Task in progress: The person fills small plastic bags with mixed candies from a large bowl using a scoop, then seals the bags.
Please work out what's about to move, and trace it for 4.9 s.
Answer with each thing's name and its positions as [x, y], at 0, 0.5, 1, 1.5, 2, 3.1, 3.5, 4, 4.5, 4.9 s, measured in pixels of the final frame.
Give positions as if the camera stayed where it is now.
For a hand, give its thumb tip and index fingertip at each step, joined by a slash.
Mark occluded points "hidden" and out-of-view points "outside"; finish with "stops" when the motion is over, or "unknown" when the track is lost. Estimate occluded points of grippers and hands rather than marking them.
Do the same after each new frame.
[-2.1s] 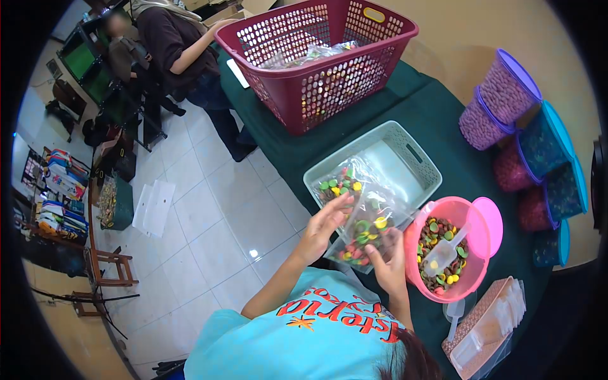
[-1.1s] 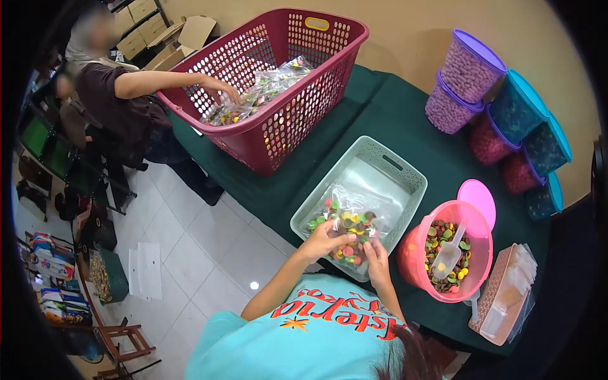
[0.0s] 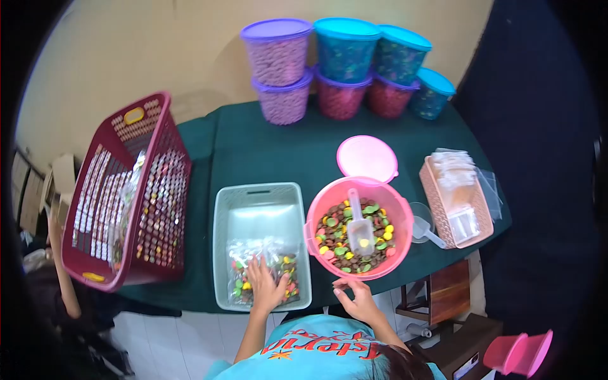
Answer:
clear plastic candy bag: hidden hidden hidden [460, 223] [474, 199] [351, 245] [313, 229] [330, 261] [360, 277] [389, 268]
left hand: [286, 277]/[260, 257] [303, 268]/[299, 256] [481, 240]/[479, 233] [484, 246]/[473, 237] [477, 231]/[469, 213] [313, 277]/[315, 270] [305, 268]/[308, 259] [361, 279]/[354, 275] [414, 307]/[381, 260] [375, 289]/[398, 241]
right hand: [336, 291]/[337, 283] [396, 274]/[395, 269] [476, 224]/[476, 216] [465, 230]/[464, 211] [487, 194]/[486, 193] [392, 221]/[393, 217] [387, 211]/[398, 198] [369, 281]/[361, 264] [396, 264]/[397, 265] [410, 271]/[416, 270]

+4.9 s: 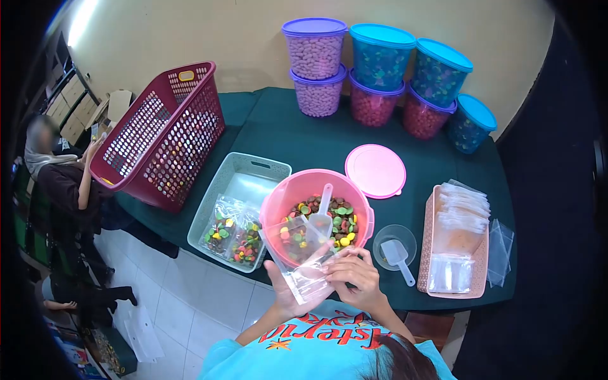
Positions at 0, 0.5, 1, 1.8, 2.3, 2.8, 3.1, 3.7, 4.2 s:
clear plastic candy bag: [301, 258] [312, 270] [290, 271] [238, 240] [238, 238] [269, 251] [274, 291] [272, 282] [254, 248]
left hand: [262, 261]/[333, 243] [332, 275]/[323, 239] [341, 283]/[318, 243] [204, 221]/[215, 204] [193, 228]/[234, 203] [177, 255]/[188, 217] [303, 321]/[298, 267] [290, 308]/[291, 257] [254, 272]/[263, 231]
right hand: [330, 278]/[330, 278] [346, 290]/[360, 286] [330, 293]/[332, 282] [272, 272]/[267, 267] [268, 277]/[264, 268] [304, 284]/[298, 276] [318, 305]/[318, 300] [302, 301]/[304, 294] [287, 241]/[281, 232]

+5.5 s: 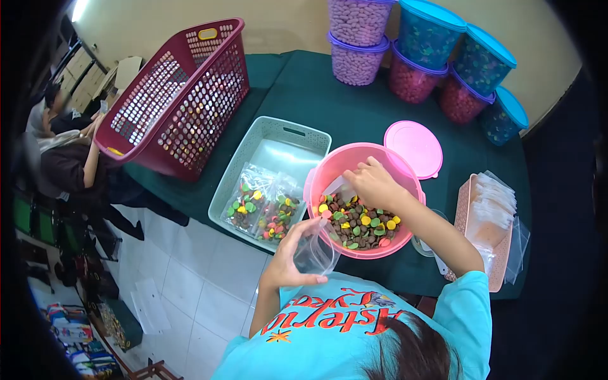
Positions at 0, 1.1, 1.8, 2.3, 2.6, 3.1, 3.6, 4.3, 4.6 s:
clear plastic candy bag: [315, 252] [313, 247] [329, 235] [319, 244] [321, 243] [322, 242] [319, 250] [335, 235] [304, 233]
translucent plastic scoop: [343, 188] [365, 225] [343, 216] [347, 185] [347, 195] [362, 213] [363, 223] [341, 213] [384, 185]
left hand: [328, 281]/[318, 219] [317, 273]/[317, 220] [347, 258]/[333, 203] [331, 271]/[318, 214] [329, 272]/[321, 213] [327, 275]/[327, 215] [325, 280]/[323, 221] [356, 254]/[337, 202] [294, 221]/[312, 190]
right hand: [359, 189]/[351, 179] [380, 218]/[382, 212] [363, 213]/[370, 200] [369, 181]/[361, 174] [365, 190]/[352, 182] [384, 208]/[373, 200] [383, 213]/[376, 209] [370, 215]/[373, 205] [412, 180]/[410, 174]

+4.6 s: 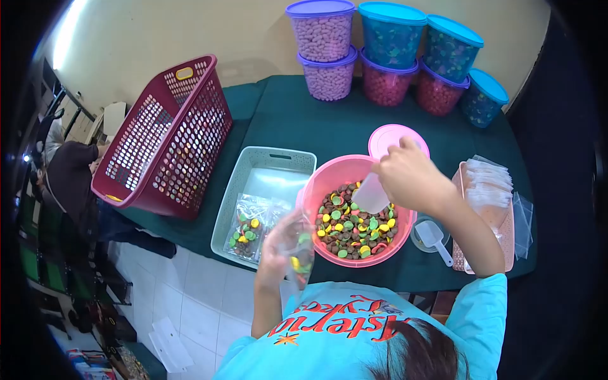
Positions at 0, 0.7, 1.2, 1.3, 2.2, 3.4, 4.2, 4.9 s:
clear plastic candy bag: [298, 252] [289, 254] [336, 219] [340, 226] [333, 259] [290, 326] [231, 233] [246, 233]
translucent plastic scoop: [371, 193] [371, 223] [361, 214] stops
left hand: [285, 242]/[301, 210] [239, 226]/[298, 208] [326, 199]/[295, 170] [320, 198]/[311, 173] [324, 238]/[324, 235] [281, 318]/[280, 312] [205, 202]/[213, 203] [227, 211]/[220, 191]
right hand: [394, 183]/[391, 178] [387, 210]/[379, 205] [353, 203]/[344, 183] [364, 195]/[352, 185] [343, 236]/[341, 234] [291, 320]/[291, 316] [247, 236]/[250, 228] [285, 265]/[299, 257]

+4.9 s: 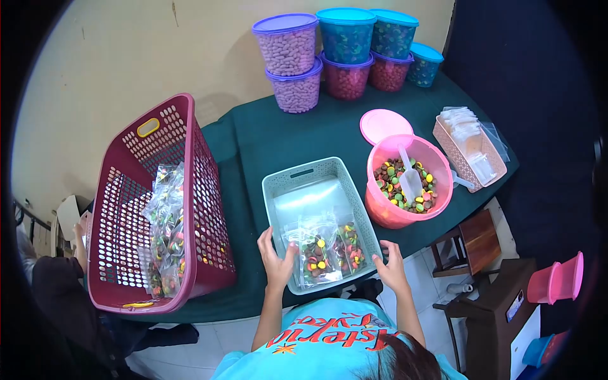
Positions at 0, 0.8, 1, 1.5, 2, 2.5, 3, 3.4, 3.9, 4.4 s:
empty clear plastic bag: hidden hidden hidden hidden hidden [484, 169] [491, 148] [498, 152] [494, 196] [458, 285]
left hand: [292, 245]/[273, 228] [291, 270]/[280, 259] [297, 269]/[281, 258] [468, 233]/[468, 226] [501, 181]/[498, 176] [477, 180]/[473, 157] [492, 157]/[488, 156] [507, 165]/[498, 156] [509, 216]/[508, 215] [483, 269]/[480, 273]
right hand: [375, 257]/[381, 244] [370, 258]/[369, 245] [403, 266]/[403, 251] [483, 273]/[483, 265] [504, 236]/[502, 231] [512, 191]/[510, 186] [507, 161]/[503, 157] [502, 170]/[501, 163] [506, 219]/[505, 210] [480, 265]/[475, 262]

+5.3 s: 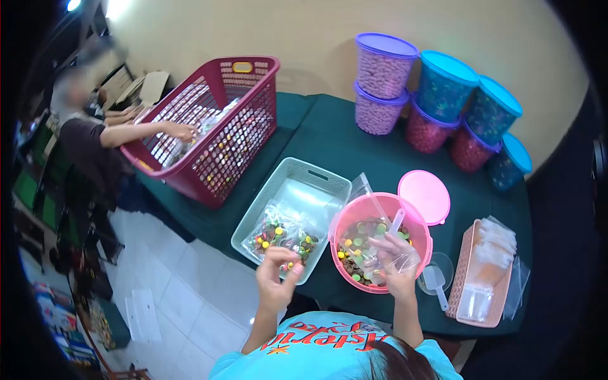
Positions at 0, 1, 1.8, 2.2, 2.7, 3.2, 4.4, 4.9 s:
empty clear plastic bag: [378, 228] [353, 289] [314, 269] [337, 284] [333, 276] [335, 255] [356, 259] [351, 264]
translucent plastic scoop: [389, 242] [389, 242] [389, 242] [389, 242] [381, 251] [398, 238] [375, 222] [353, 217]
left hand: [301, 268]/[294, 259] [279, 230]/[281, 222] [326, 310]/[346, 256] [339, 308]/[347, 256] [341, 305]/[334, 246] [345, 285]/[336, 233] [354, 288]/[360, 230] [355, 290]/[351, 240]
right hand: [378, 254]/[384, 234] [369, 308]/[376, 296] [331, 287]/[333, 266] [397, 252]/[392, 239] [399, 236]/[390, 233] [423, 240]/[420, 236] [372, 268]/[379, 234] [358, 261]/[367, 237]

